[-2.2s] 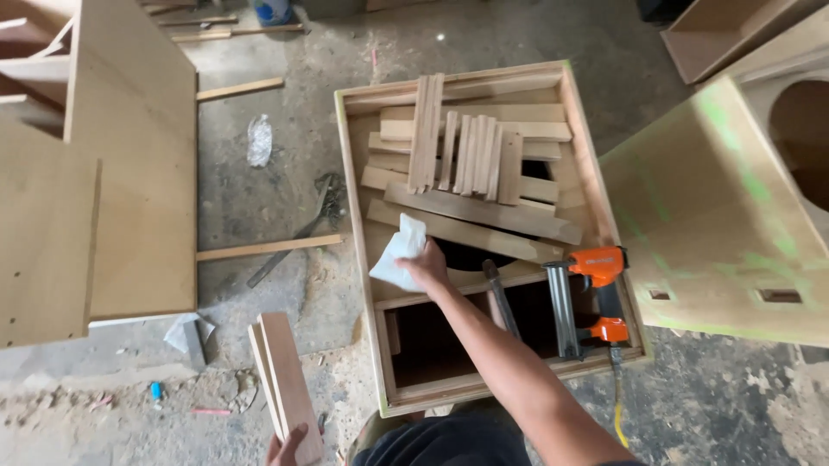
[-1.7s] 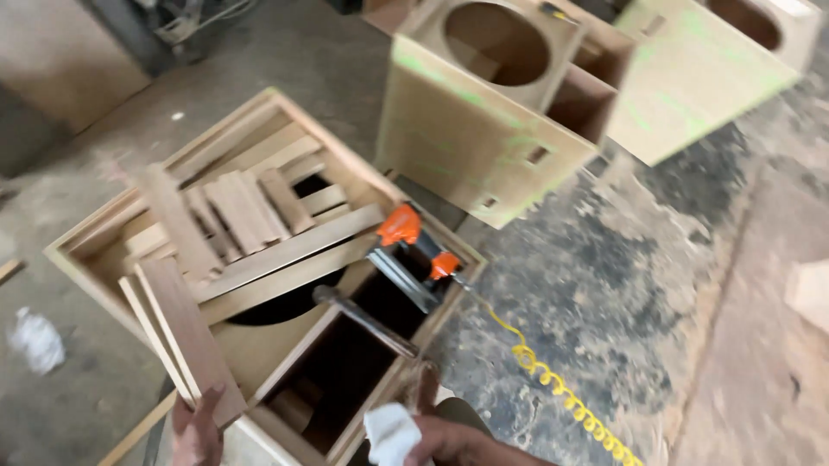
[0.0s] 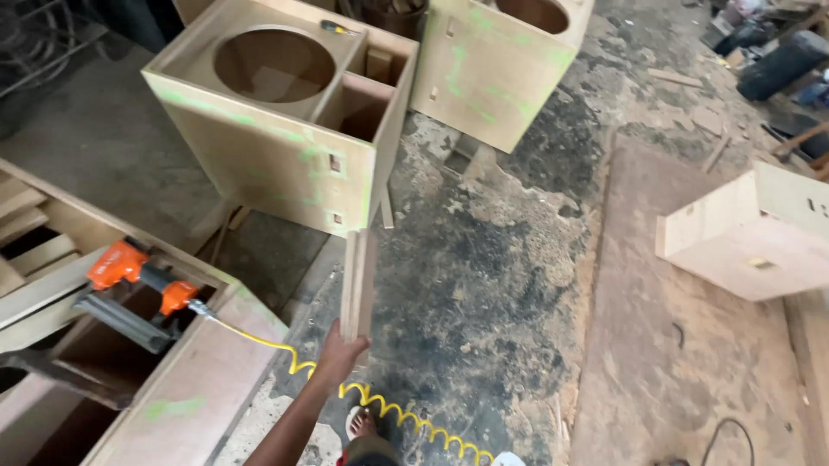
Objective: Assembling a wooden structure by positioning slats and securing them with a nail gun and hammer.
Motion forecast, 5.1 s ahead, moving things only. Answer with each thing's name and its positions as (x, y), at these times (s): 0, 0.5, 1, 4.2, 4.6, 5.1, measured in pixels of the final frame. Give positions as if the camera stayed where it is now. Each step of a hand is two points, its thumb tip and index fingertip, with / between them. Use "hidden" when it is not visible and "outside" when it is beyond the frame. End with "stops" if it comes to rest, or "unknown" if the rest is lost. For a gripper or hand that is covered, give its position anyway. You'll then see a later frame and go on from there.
bunch of long plywood slats: (358, 287) (336, 300) (339, 394) (250, 88) stops
left hand: (367, 340)/(354, 323) (351, 356)/(330, 330) (388, 405)/(351, 428) (86, 221)/(32, 242) (39, 266)/outside (46, 271)/outside

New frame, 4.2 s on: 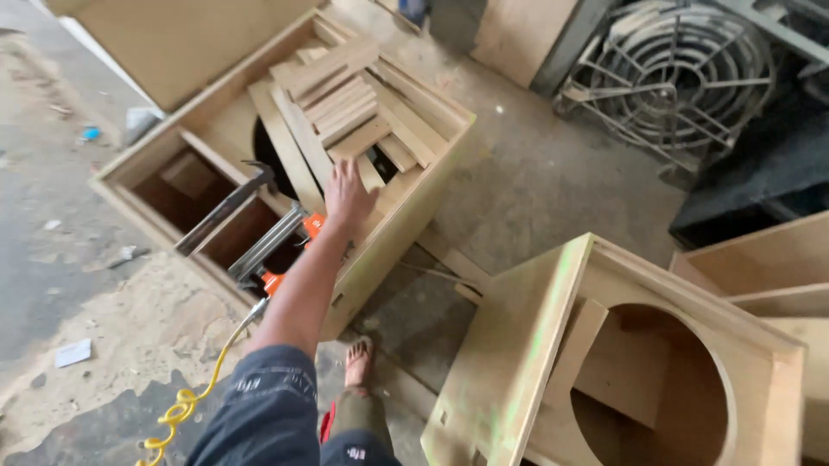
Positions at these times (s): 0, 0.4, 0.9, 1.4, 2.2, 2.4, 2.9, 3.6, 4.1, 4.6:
short plywood block: (361, 138) (361, 138) (373, 114) (408, 122) (568, 345) (592, 354) (702, 448) outside outside outside
short plywood block: hidden hidden (382, 126) (413, 135) (563, 348) (589, 352) (685, 372) stops
left hand: (375, 181)/(352, 145) (358, 146)/(351, 109) (365, 148)/(356, 119) (401, 155)/(388, 131) (559, 320)/(577, 341) (581, 330)/(601, 348) (712, 452)/(684, 461) outside outside outside

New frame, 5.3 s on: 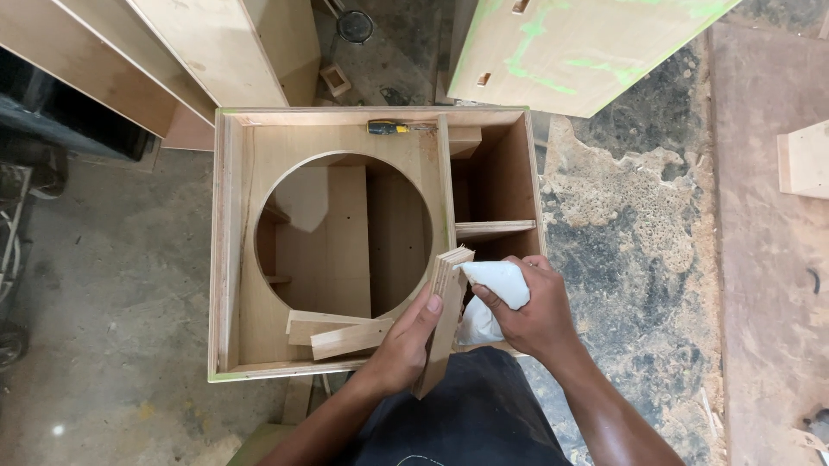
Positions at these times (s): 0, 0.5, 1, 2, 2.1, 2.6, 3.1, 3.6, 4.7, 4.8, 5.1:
white plastic glue bag: (491, 296) (485, 312) (483, 319) (473, 348) (467, 358) (470, 359) (469, 316) (434, 305) (490, 318) (483, 314) (483, 314)
short plywood block: (443, 321) (445, 313) (443, 307) (427, 284) (423, 281) (411, 266) (324, 277) (294, 326) (229, 368) (226, 367) (222, 368)
left hand: (438, 295)/(456, 269) (433, 289)/(459, 266) (432, 289)/(452, 262) (405, 274)/(436, 254) (400, 269)/(437, 257) (378, 254)/(420, 228) (280, 267)/(332, 235) (261, 313)/(306, 290) (202, 357)/(214, 366) (204, 354)/(213, 358) (269, 343)/(254, 332)
right hand: (473, 288)/(487, 278) (465, 307)/(485, 295) (464, 307)/(484, 311) (451, 338)/(465, 338) (446, 347)/(465, 349) (449, 350)/(459, 348) (473, 293)/(475, 299) (441, 286)/(445, 287) (498, 292)/(506, 294) (490, 289)/(500, 290) (494, 285)/(499, 288)

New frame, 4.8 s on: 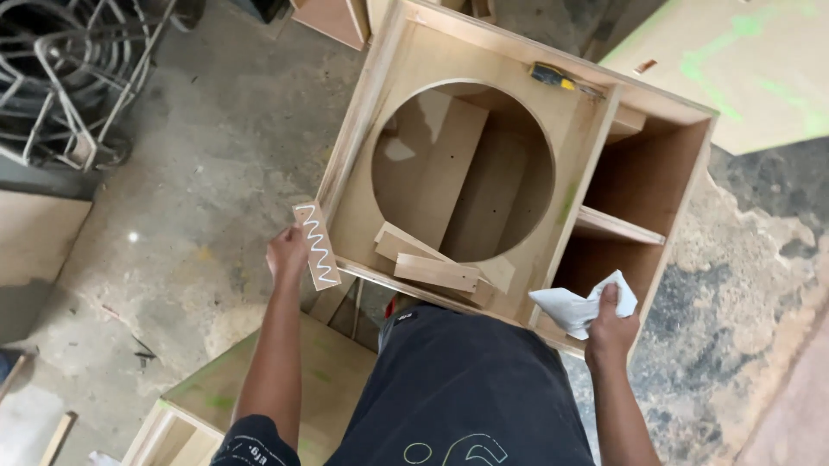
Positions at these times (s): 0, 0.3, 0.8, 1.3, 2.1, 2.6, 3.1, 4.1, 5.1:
white plastic glue bag: (583, 304) (584, 304) (585, 309) (584, 278) (590, 239) (581, 249) (557, 280) (549, 304) (568, 289)
short plywood block: (437, 272) (437, 272) (473, 266) (499, 235) (527, 243) (530, 242) (531, 233) (523, 183) (527, 179)
left hand: (301, 225)/(303, 231) (360, 240)/(351, 225) (479, 261)/(481, 246) (493, 197)/(546, 223) (528, 217)/(549, 206) (526, 218)/(551, 202) (521, 200)/(560, 209) (496, 153)/(551, 157) (487, 140)/(545, 136)
right hand: (607, 284)/(610, 289) (613, 282)/(611, 287) (621, 288)/(603, 294) (617, 256)/(591, 272) (583, 213)/(600, 240) (568, 228)/(592, 251) (543, 260)/(563, 278) (537, 285)/(545, 293) (567, 273)/(573, 280)

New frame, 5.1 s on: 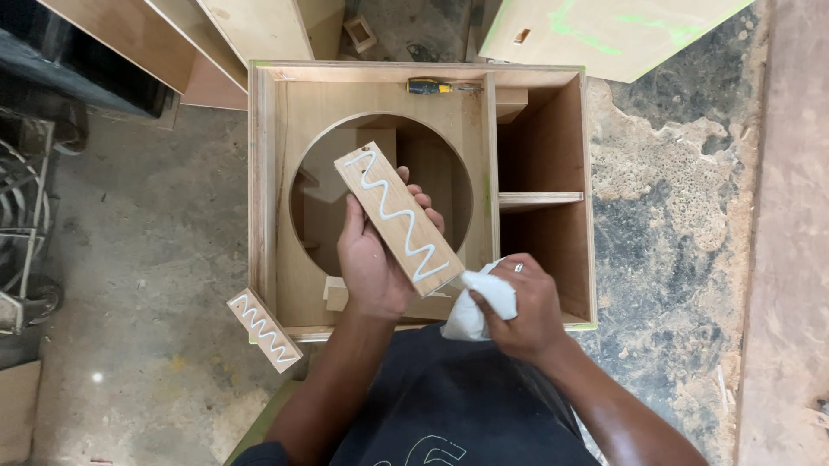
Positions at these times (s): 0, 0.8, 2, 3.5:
white plastic glue bag: (479, 302) (528, 305) (538, 260) (530, 260)
short plywood block: (399, 219) (433, 275) (271, 179) (247, 76)
left hand: (353, 194)/(404, 171) (440, 297)/(462, 239) (251, 166)/(270, 157) (285, 260)/(257, 259)
right hand: (471, 288)/(482, 290) (502, 280)/(509, 304) (548, 220)/(544, 249) (541, 217)/(532, 245)

